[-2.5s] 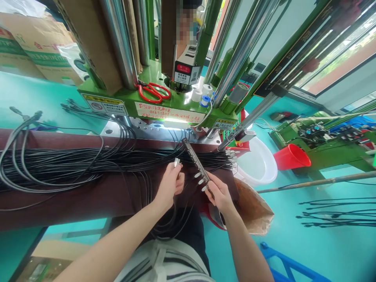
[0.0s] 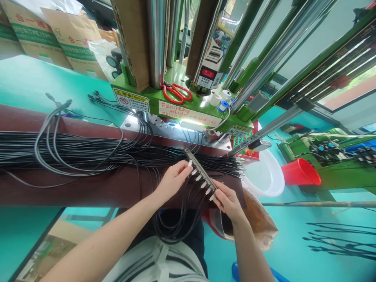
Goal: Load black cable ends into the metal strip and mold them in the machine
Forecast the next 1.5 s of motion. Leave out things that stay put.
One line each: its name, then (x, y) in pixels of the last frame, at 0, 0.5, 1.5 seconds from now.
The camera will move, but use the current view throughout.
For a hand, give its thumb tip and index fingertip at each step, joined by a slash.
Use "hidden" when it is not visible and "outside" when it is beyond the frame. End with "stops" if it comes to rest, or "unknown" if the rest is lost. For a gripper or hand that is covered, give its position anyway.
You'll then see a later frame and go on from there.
slotted metal strip: (200, 170) (200, 170) (225, 165)
bunch of black cables: (176, 226) (176, 225) (196, 201)
left hand: (192, 167)/(188, 175) (192, 168)/(188, 176) (202, 166)/(203, 164)
right hand: (217, 189)/(209, 179) (217, 189)/(208, 179) (233, 182)/(230, 173)

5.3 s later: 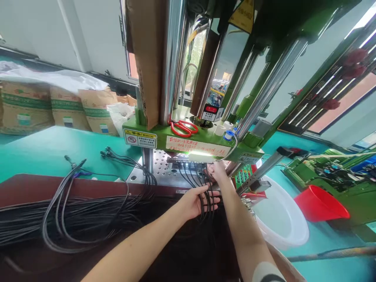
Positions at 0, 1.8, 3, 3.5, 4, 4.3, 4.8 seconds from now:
slotted metal strip: (189, 161) (197, 189) hidden hidden hidden hidden hidden
bunch of black cables: hidden (197, 237) (196, 190) stops
bunch of black cables: (203, 196) (144, 182) hidden hidden hidden hidden hidden
left hand: (207, 185)/(212, 186) (172, 214)/(173, 210) (205, 172)/(205, 174) (199, 168)/(200, 169) (184, 165)/(181, 161) (179, 165)/(178, 161) (186, 161)/(184, 159)
right hand: (211, 156)/(209, 160) (222, 197)/(216, 196) unknown

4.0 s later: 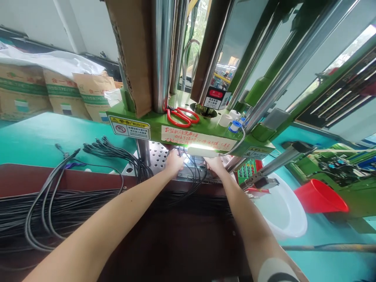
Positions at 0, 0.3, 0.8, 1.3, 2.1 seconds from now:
left hand: (184, 158)/(182, 154) (179, 158)/(178, 154) (186, 154)/(184, 152) (183, 154)/(186, 153) (191, 154)/(191, 153)
right hand: (204, 156)/(205, 164) (203, 156)/(203, 162) (201, 153)/(197, 152) (200, 155)/(196, 155) (194, 152)/(191, 153)

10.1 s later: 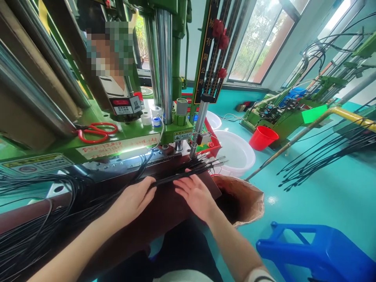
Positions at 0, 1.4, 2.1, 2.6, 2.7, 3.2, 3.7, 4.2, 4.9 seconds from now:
bunch of black cables: (167, 179) (173, 241) (144, 222) (152, 230) (151, 227) (153, 229) (155, 238) (161, 239) (159, 241)
left hand: (156, 187)/(157, 186) (191, 198)/(191, 208) (146, 182)/(149, 185) (153, 177)/(156, 182) (153, 177)/(157, 182) (162, 181)/(160, 187) (171, 187)/(166, 194) (182, 190)/(176, 198) (177, 186)/(173, 192)
right hand: (193, 188)/(190, 170) (181, 195)/(172, 186) (182, 183)/(181, 185) (167, 243)/(169, 245) (167, 243)/(167, 247) (176, 157)/(172, 155) (181, 186)/(178, 185) (185, 182)/(179, 180) (183, 184)/(179, 178)

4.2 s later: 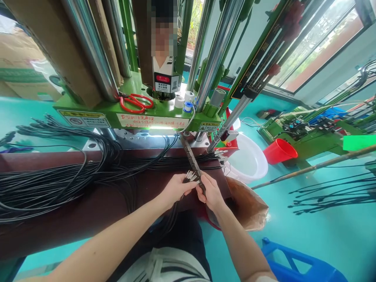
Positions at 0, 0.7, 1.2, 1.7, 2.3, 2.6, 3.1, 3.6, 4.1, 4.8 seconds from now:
slotted metal strip: (192, 161) (191, 161) (189, 161) (189, 161) (187, 160) (185, 162) (185, 162) (183, 164) (186, 162) (179, 167)
bunch of black cables: (171, 219) (169, 221) (168, 221) (168, 222) (167, 222) (166, 223) (165, 224) (164, 224) (164, 225) (161, 228)
left hand: (198, 181)/(190, 187) (194, 176)/(187, 180) (194, 175)/(188, 179) unknown
right hand: (201, 174)/(194, 170) (199, 176)/(195, 168) (198, 177)/(194, 169) (199, 177)/(194, 169) (197, 178)/(193, 170) (195, 180)/(191, 170) (197, 179)/(192, 170) (195, 180)/(190, 172) (197, 179)/(192, 171) (193, 182)/(187, 174)

